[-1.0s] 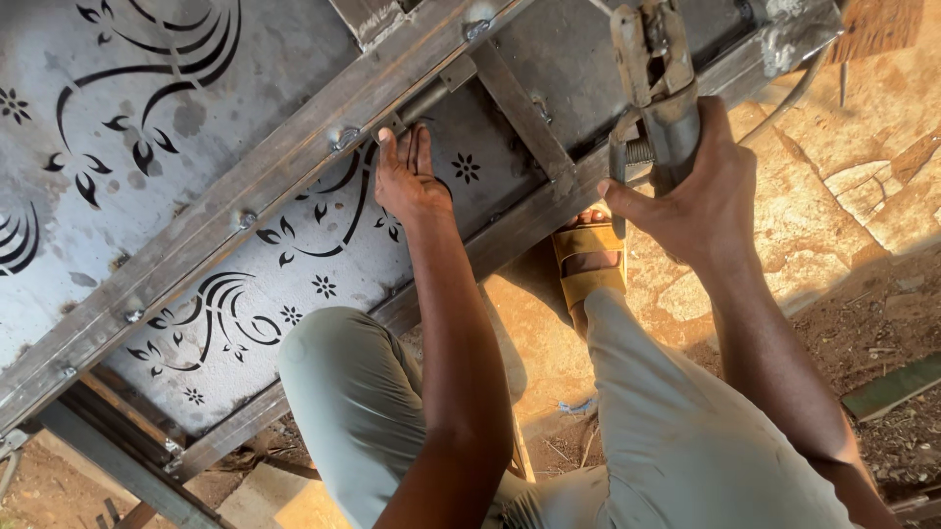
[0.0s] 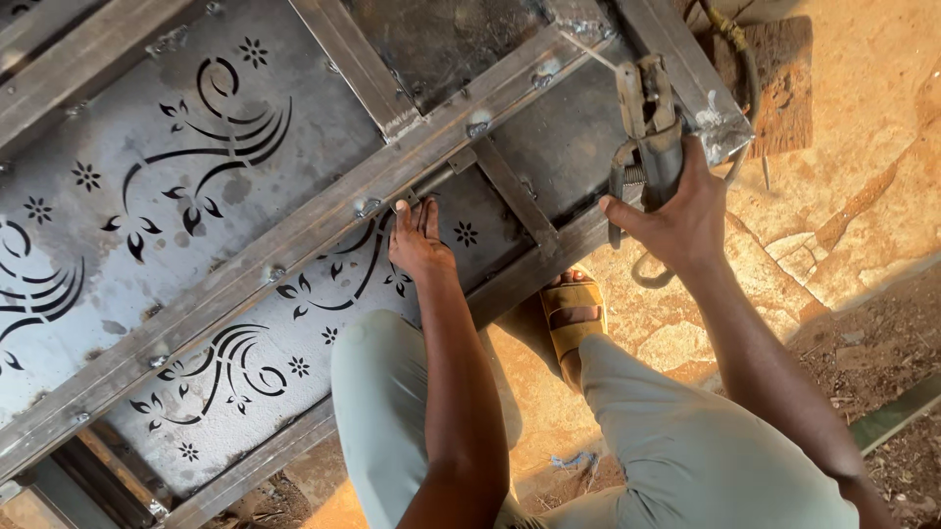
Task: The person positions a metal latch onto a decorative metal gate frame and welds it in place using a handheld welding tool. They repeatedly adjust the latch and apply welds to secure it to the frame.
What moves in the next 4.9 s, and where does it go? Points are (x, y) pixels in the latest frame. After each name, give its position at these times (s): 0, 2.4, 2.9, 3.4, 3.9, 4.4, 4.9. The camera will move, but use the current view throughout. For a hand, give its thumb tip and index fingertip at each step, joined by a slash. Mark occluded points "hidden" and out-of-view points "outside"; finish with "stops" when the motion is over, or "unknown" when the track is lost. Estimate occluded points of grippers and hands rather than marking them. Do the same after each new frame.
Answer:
welding electrode holder: (651, 129) hidden hidden hidden outside (661, 188) (715, 264)
metal latch rod: (432, 181) (437, 199) (427, 198) (429, 196) (425, 201) (423, 172) (413, 146)
metal latch end block: (403, 201) (400, 220) (395, 217) (397, 217) (393, 221) (391, 193) (383, 168)
metal latch end block: (462, 159) (463, 181) (459, 179) (460, 176) (457, 179) (453, 152) (443, 122)
left hand: (399, 200)/(407, 200) (391, 221)/(398, 221) (391, 221)/(398, 220) (393, 220)/(399, 218) (391, 226)/(397, 225) (386, 200)/(391, 201) (378, 173)/(390, 170)

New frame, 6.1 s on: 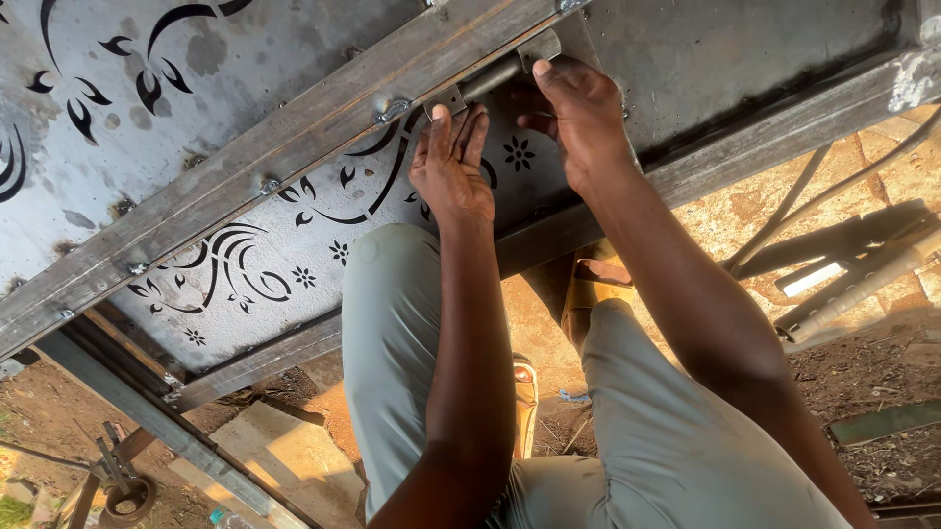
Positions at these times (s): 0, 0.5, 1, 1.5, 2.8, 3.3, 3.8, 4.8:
metal latch end block: (540, 50) (534, 47) (535, 40) (535, 43) (534, 45) (534, 48) (533, 47) (522, 38)
left hand: (438, 108)/(450, 118) (434, 111)/(448, 121) (444, 107)/(445, 104) (440, 108)/(445, 100) (442, 108)/(445, 101) (439, 108)/(454, 104) (441, 110)/(452, 105) (432, 105)/(447, 96)

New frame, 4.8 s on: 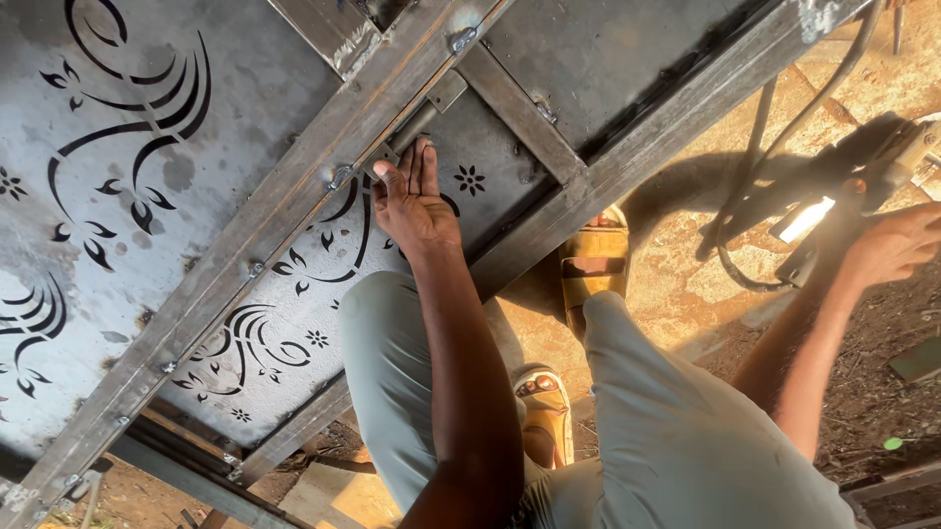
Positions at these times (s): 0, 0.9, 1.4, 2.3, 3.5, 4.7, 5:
welding electrode holder: (860, 198) (720, 260) (653, 204) (683, 193) hidden (738, 266) (738, 266)

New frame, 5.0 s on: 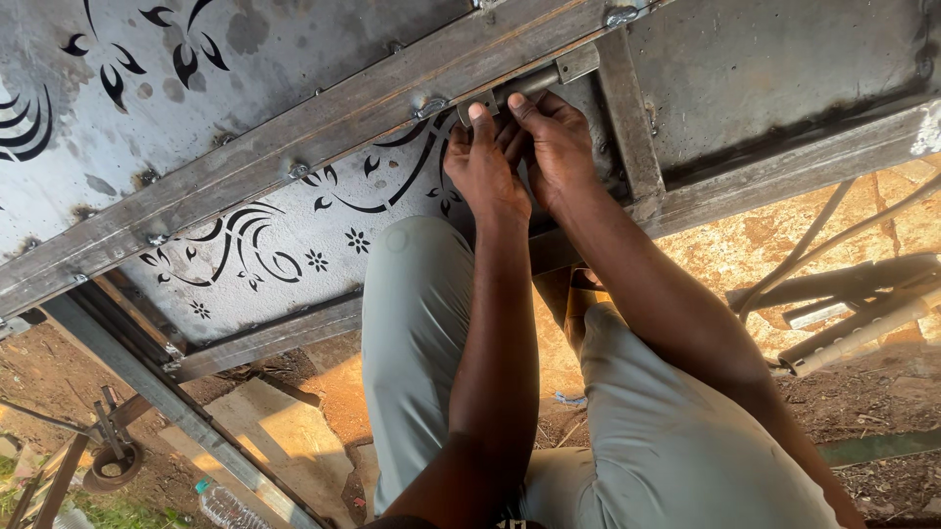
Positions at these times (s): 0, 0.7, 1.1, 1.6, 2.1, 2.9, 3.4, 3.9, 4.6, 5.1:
left hand: (477, 108)/(483, 106) (480, 115)/(486, 114) (482, 117)/(487, 114) (485, 116)/(489, 113) (488, 116)/(490, 112) (491, 117)/(492, 113) (492, 118)/(492, 114) (488, 121)/(493, 116) stops
right hand: (513, 99)/(515, 109) (518, 88)/(541, 106) (525, 94)/(539, 111) (523, 88)/(538, 105) (527, 90)/(537, 102) (526, 87)/(537, 102) (522, 94)/(534, 106) (528, 97)/(541, 105) (528, 101)/(538, 107) (531, 101)/(546, 111)

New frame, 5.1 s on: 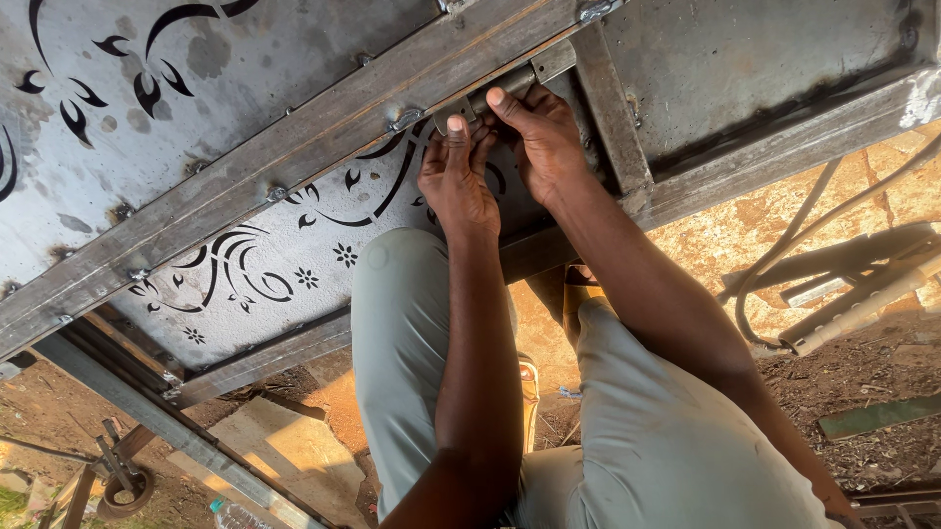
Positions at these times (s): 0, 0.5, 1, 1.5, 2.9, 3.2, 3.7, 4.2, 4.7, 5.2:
metal latch rod: (504, 85) (505, 86) (507, 85) (505, 88) (506, 89) (505, 88) (510, 88) (493, 107) (516, 97) (528, 94)
metal latch end block: (453, 115) (454, 113) (456, 113) (454, 113) (455, 116) (454, 114) (457, 114) (438, 127) (454, 116) (480, 118)
left hand: (457, 121)/(464, 120) (458, 121)/(464, 116) (461, 120)/(466, 116) (458, 119)/(466, 118) (457, 121)/(463, 118) (458, 120)/(463, 118) (460, 121)/(467, 126) (439, 127)/(454, 129) (444, 122)/(477, 112) (463, 123)/(492, 111)
right hand: (495, 97)/(513, 106) (505, 88)/(531, 107) (506, 89)/(528, 102) (506, 94)/(522, 103) (497, 96)/(509, 105) (503, 94)/(511, 104) (504, 96)/(516, 109) (487, 112)/(492, 110) (501, 124)/(508, 87) (505, 119)/(513, 100)

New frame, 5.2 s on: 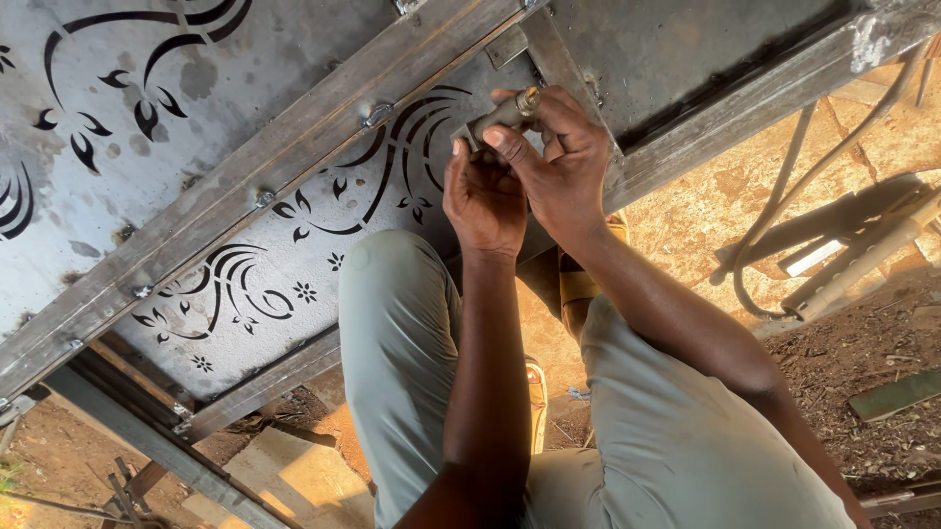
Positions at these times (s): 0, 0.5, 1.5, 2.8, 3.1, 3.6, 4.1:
metal latch rod: (509, 113) (751, 67) (570, 163) (641, 128) (642, 130) (620, 129) (552, 126)
metal latch end block: (466, 137) (447, 132) (492, 143) (519, 129) (527, 137) (526, 135) (502, 159)
left hand: (451, 141)/(477, 130) (422, 144)/(470, 136) (474, 155)/(487, 122) (497, 151)/(530, 119) (518, 155)/(536, 132) (527, 144)/(546, 143) (514, 171)/(507, 160)
right hand: (488, 133)/(494, 116) (673, 117)/(683, 75) (552, 189)/(568, 142) (630, 157)/(644, 124) (627, 157)/(641, 125) (605, 154)/(618, 117) (541, 124)/(556, 137)

